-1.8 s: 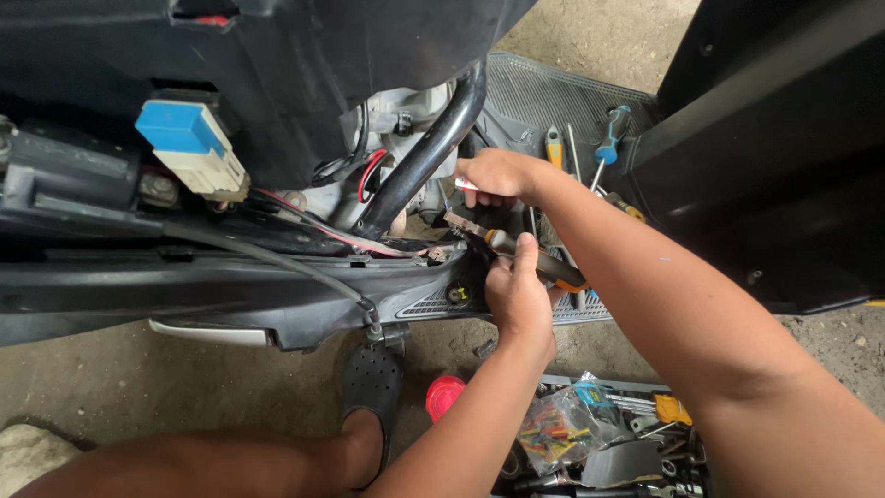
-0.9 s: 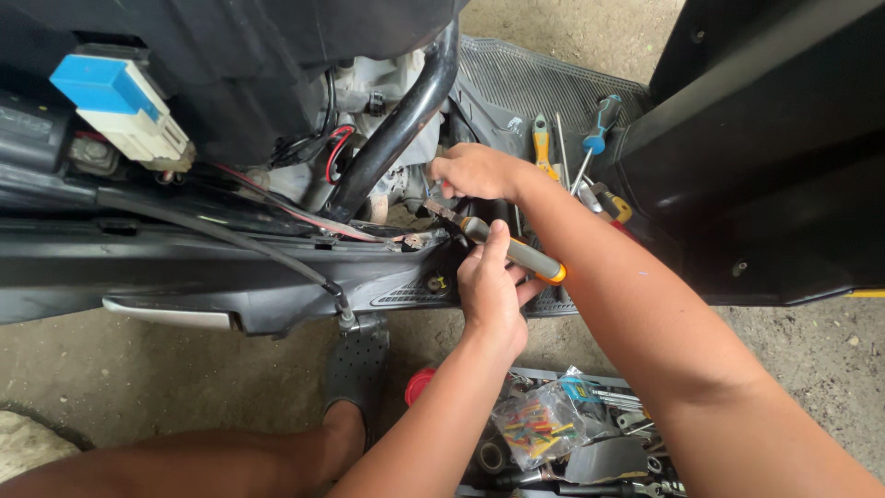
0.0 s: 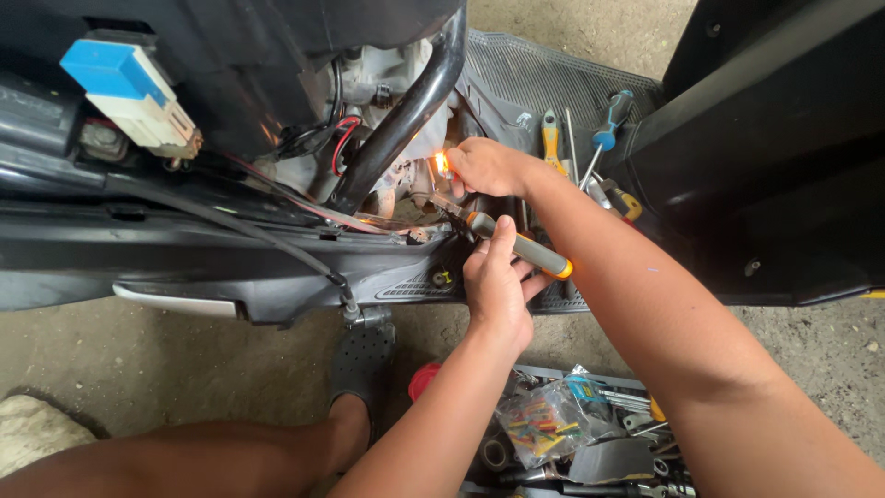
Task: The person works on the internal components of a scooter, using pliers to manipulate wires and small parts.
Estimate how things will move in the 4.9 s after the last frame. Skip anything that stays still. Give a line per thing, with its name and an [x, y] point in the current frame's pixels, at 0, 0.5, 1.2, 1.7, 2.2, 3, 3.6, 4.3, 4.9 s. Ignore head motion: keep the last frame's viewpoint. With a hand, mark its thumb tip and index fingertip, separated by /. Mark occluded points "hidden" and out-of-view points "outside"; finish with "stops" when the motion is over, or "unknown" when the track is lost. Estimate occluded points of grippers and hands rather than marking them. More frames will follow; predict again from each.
pliers with gray and orange handle: [495, 230] [490, 228] [529, 213] [510, 216] [506, 227] [520, 233] [528, 242] [525, 243] [526, 234]
red lighter: [447, 174] [467, 160] [437, 183] [547, 182] [555, 220] [561, 221] [566, 217] [563, 218] [556, 220]
yellow-handled scraper: [552, 147] [552, 147] [552, 147] [552, 147] [552, 147] [552, 147] [552, 147] [552, 147] [563, 172]
long metal offset ring wrench: [522, 208] [522, 208] [522, 208] [522, 208] [522, 208] [522, 208] [522, 208] [535, 263] [579, 294]
left hand: [502, 220]/[517, 235] [497, 216]/[515, 225] [542, 202]/[545, 203] [531, 197]/[540, 201] [520, 211]/[534, 228] [542, 244]/[538, 221] [541, 261]/[523, 250] [562, 321]/[567, 310] [570, 280]/[566, 255]
right hand: [448, 158]/[459, 188] [475, 167]/[463, 159] [427, 193]/[440, 191] [529, 202]/[536, 212] [535, 235]/[547, 249] [548, 235]/[545, 237] [549, 228]/[555, 245] [540, 230]/[548, 246] [548, 235]/[547, 240]

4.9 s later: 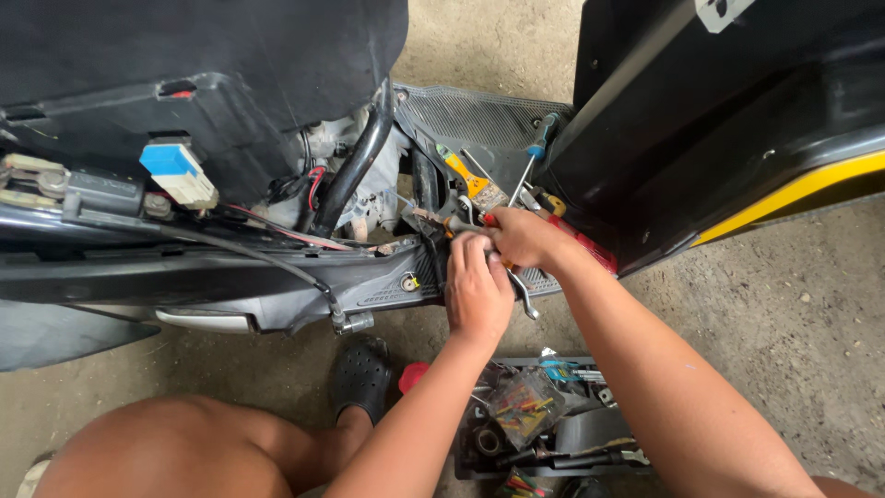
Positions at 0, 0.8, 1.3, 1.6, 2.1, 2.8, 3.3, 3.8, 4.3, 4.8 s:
pliers with gray and orange handle: [462, 231] [457, 231] [463, 239] [468, 240] [459, 227] [460, 228] [461, 229] [454, 228] [452, 226] [474, 203]
red lighter: [489, 219] [459, 185] [459, 188] [428, 175] hidden hidden hidden hidden hidden hidden
yellow-handled scraper: [472, 180] [467, 155] stops
left hand: [495, 258]/[486, 239] [476, 238]/[452, 208] [454, 206]/[436, 189] [431, 190]/[422, 187] [406, 179]/[398, 218] [400, 192]/[406, 208] [401, 198]/[406, 211] [392, 188]/[397, 205] [398, 192]/[406, 208] [399, 196]/[410, 205]
right hand: [484, 231]/[488, 236] [444, 184]/[442, 183] [441, 195]/[449, 201] [455, 179]/[445, 188] [445, 220]/[442, 205] [454, 235]/[418, 199] [434, 262]/[425, 201] [453, 261]/[419, 199] [455, 250]/[416, 199] [479, 225]/[426, 185]

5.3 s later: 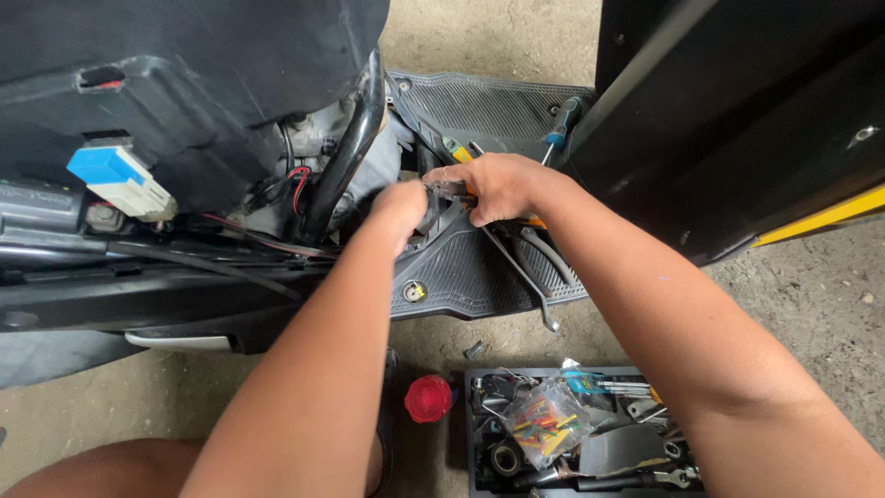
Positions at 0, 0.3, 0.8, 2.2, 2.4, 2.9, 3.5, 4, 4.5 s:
pliers with gray and orange handle: [478, 202] [475, 198] [469, 193] [470, 193] [469, 195] [466, 194] [468, 194] [468, 199] [461, 221]
left hand: [412, 184]/[416, 200] [404, 194]/[411, 204] [407, 207]/[373, 200] [424, 189]/[397, 212] [407, 186]/[398, 210] [403, 177]/[388, 205] [400, 179]/[389, 205] [402, 183]/[390, 209] [429, 185]/[411, 206]
right hand: [480, 224]/[422, 180] [476, 223]/[418, 174] [475, 219]/[418, 171] [477, 216]/[417, 171] [475, 217]/[417, 173] [472, 218]/[412, 172] [472, 219]/[412, 174] [472, 222]/[410, 178] [455, 242]/[436, 206]

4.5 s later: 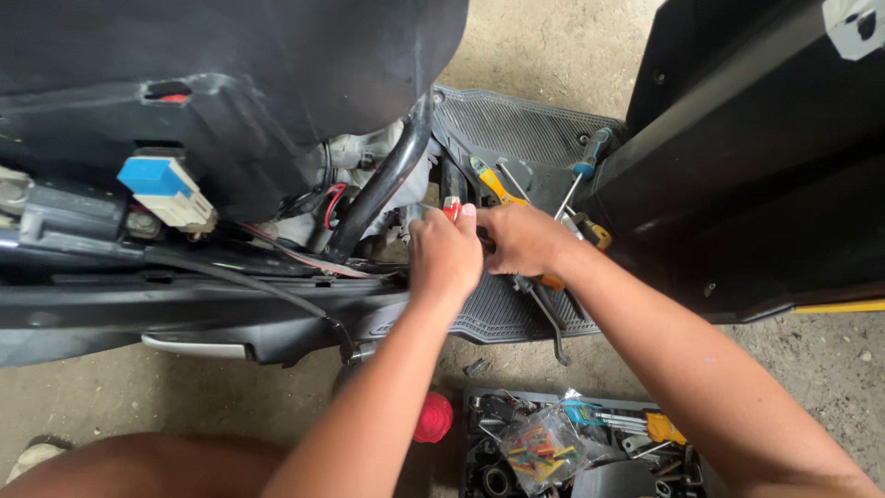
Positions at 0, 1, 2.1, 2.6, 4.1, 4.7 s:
pliers with gray and orange handle: [495, 246] [485, 257] [495, 265] [493, 255] [487, 247] [488, 245]
red lighter: [451, 212] [460, 261] [466, 182] [436, 193] [438, 213] [439, 214]
left hand: [469, 208]/[446, 225] [495, 249]/[478, 264] [506, 256]/[473, 255] [495, 249]/[478, 245] [488, 243]/[473, 241] [488, 239]/[477, 240]
right hand: [486, 267]/[471, 228] [489, 278]/[456, 188] [472, 177]/[471, 179] [435, 195]/[432, 199] [433, 222]/[449, 209] [433, 226]/[445, 205]

